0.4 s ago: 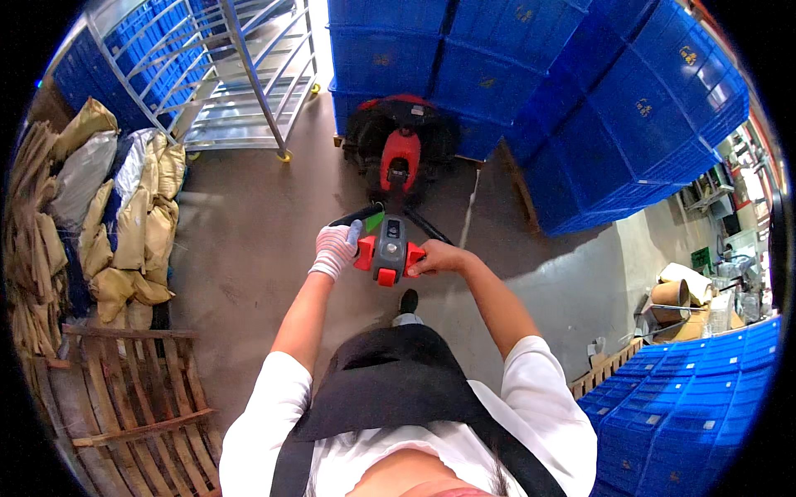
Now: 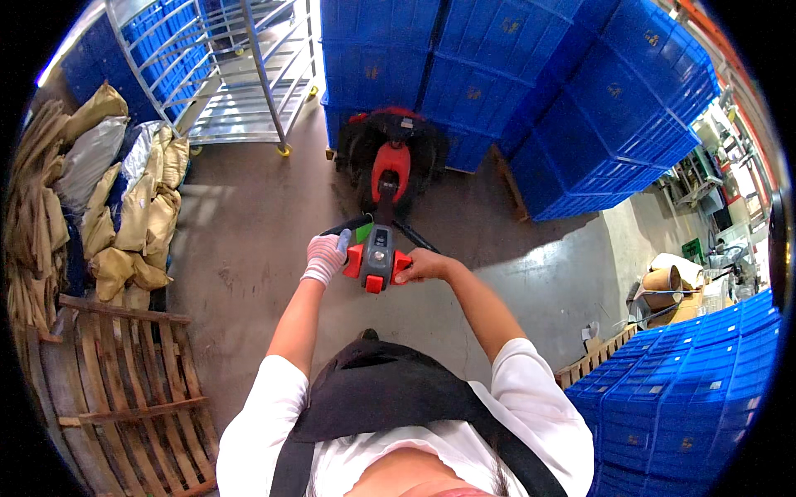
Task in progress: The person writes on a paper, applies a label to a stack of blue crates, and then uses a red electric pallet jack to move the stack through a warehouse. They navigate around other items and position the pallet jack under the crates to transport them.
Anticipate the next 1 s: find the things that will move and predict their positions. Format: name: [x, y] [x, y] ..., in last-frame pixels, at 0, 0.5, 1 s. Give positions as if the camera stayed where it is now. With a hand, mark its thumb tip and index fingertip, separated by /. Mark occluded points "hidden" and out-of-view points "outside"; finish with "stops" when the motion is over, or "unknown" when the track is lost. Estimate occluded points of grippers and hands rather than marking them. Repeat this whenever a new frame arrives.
red electric pallet jack: [389, 178] [392, 241] [365, 329]
stack of blue crates on a pallet: [429, 68] [441, 114] [413, 202]
left hand: [347, 232]/[339, 245] [315, 304]/[309, 311] [300, 380]/[294, 382]
right hand: [397, 282]/[408, 278] [370, 361]/[386, 355] [351, 435]/[368, 425]

